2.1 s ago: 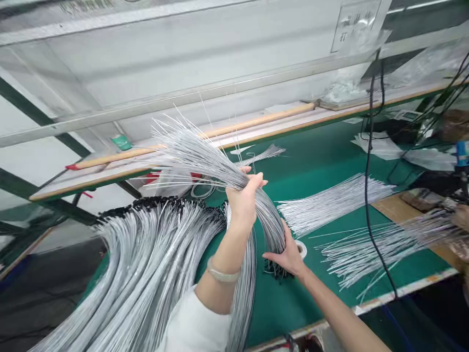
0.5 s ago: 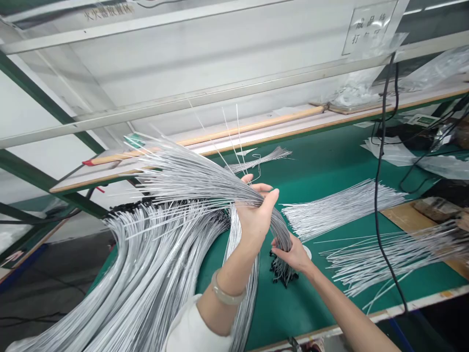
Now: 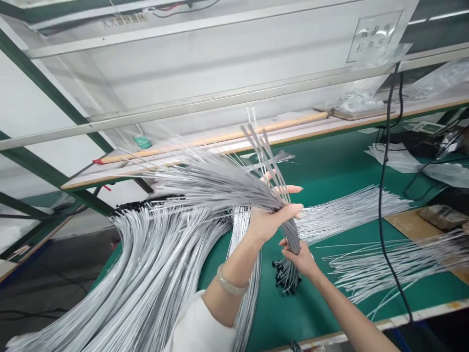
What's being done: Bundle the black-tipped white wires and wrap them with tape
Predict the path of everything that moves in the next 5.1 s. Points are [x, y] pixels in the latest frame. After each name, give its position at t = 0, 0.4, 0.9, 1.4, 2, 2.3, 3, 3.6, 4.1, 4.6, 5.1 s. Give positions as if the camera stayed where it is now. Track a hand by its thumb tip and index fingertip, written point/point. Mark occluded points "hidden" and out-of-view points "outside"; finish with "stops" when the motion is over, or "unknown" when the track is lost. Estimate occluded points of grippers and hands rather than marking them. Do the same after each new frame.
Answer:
bundle of black-tipped white wires: [267, 200] [259, 207] [257, 214] [259, 206] [266, 216] [268, 219] [277, 212] [288, 264] [230, 294] outside hidden
left hand: [302, 205]/[292, 183] [293, 203]/[283, 207] [313, 226]/[279, 180] [283, 193]/[280, 215] [312, 219]/[307, 237] [289, 205]/[287, 227] [264, 239]/[271, 259] [213, 254]/[219, 251] [135, 284]/[135, 286] unknown
right hand: [281, 249]/[280, 246] [282, 256]/[280, 252] [279, 264]/[281, 236] [281, 269]/[280, 236] [221, 195]/[199, 168] [304, 177]/[265, 159] [284, 247]/[289, 250] [246, 271]/[249, 284] [199, 296]/[200, 299] outside unknown

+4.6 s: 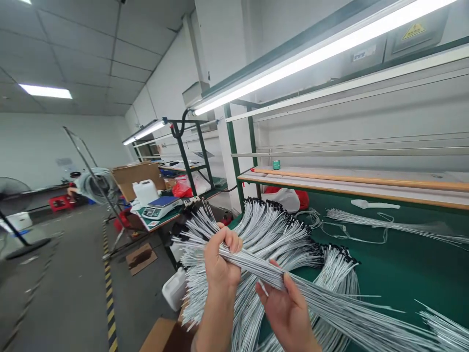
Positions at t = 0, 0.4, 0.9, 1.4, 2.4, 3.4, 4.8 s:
bundle of black-tipped white wires: [315, 298] hidden outside [272, 306] [270, 300] [286, 304] [300, 316]
left hand: [229, 228]/[226, 230] [260, 275]/[256, 258] [355, 277]/[350, 267] [302, 307]/[298, 309] [284, 307]/[276, 305] [291, 323]/[286, 318] [294, 334]/[289, 327]
right hand: [286, 272]/[273, 264] outside [242, 351]/[239, 335] [247, 290]/[250, 304] [313, 263]/[310, 250] [350, 280]/[342, 277] [364, 293]/[348, 284]

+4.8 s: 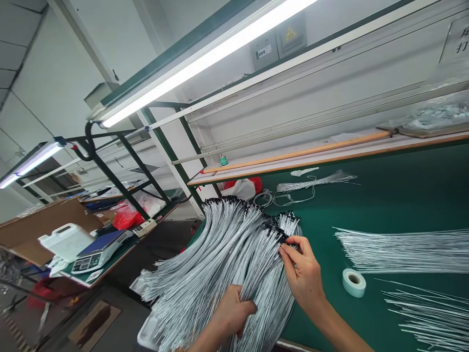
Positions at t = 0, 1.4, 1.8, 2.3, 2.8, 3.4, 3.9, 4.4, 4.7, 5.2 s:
bundle of black-tipped white wires: [249, 293] [249, 297] [251, 294] [257, 288] [259, 288] [260, 290] [263, 295] [265, 293] [264, 294] [270, 291]
left hand: [252, 310]/[244, 308] [251, 314]/[246, 327] [250, 296]/[249, 324] [255, 293]/[253, 326] [257, 293]/[256, 329] [258, 298]/[258, 333] [259, 300]/[260, 336] [261, 298]/[263, 335] [264, 294]/[267, 333] [266, 290]/[269, 335]
right hand: [284, 250]/[276, 249] [289, 261]/[285, 237] [298, 262]/[305, 244] [288, 264]/[292, 263] [286, 262]/[284, 255] [287, 263]/[288, 259] [287, 266]/[291, 268] [299, 257]/[301, 263] [304, 269]/[305, 256] [294, 262]/[291, 255]

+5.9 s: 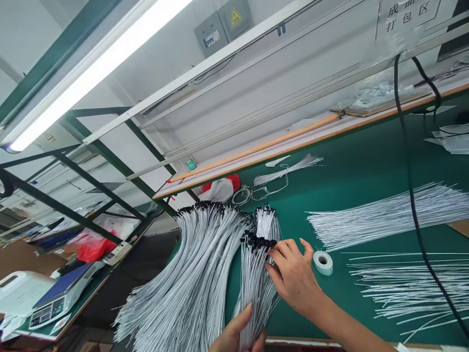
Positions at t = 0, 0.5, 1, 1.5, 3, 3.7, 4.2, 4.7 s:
bundle of black-tipped white wires: [252, 301] [270, 289] [263, 275] [258, 266] [266, 252] [262, 246] [261, 251] [262, 252]
roll of clear tape: [323, 263] [323, 263] [323, 263] [323, 263] [323, 263] [302, 258] [282, 267] [290, 274]
left hand: [252, 303]/[255, 351] [267, 293]/[272, 335] unknown
right hand: [270, 260]/[267, 259] [291, 244]/[290, 251] [288, 268]/[279, 248] [250, 262]/[253, 264] [270, 228]/[268, 227] [301, 263]/[301, 242] [288, 276]/[276, 247] [285, 256]/[283, 259]

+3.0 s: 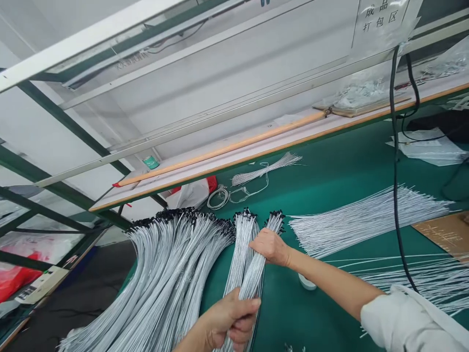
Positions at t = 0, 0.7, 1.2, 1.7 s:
roll of clear tape: [307, 282] [289, 282] [268, 309] [279, 318]
left hand: [258, 300]/[248, 312] [256, 272]/[245, 287] [264, 290]/[252, 294] [266, 279]/[249, 289]
right hand: [252, 250]/[250, 248] [290, 293]/[287, 260] [279, 331]/[260, 278] [273, 294]/[270, 296]

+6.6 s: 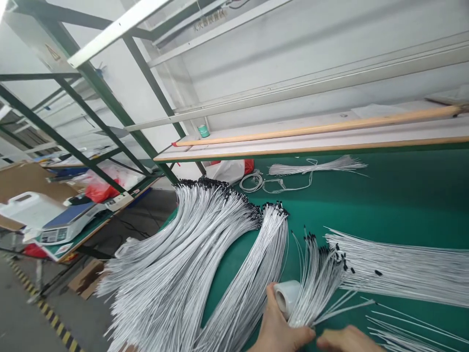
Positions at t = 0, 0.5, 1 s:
roll of clear tape: [288, 297] [283, 301] [275, 285]

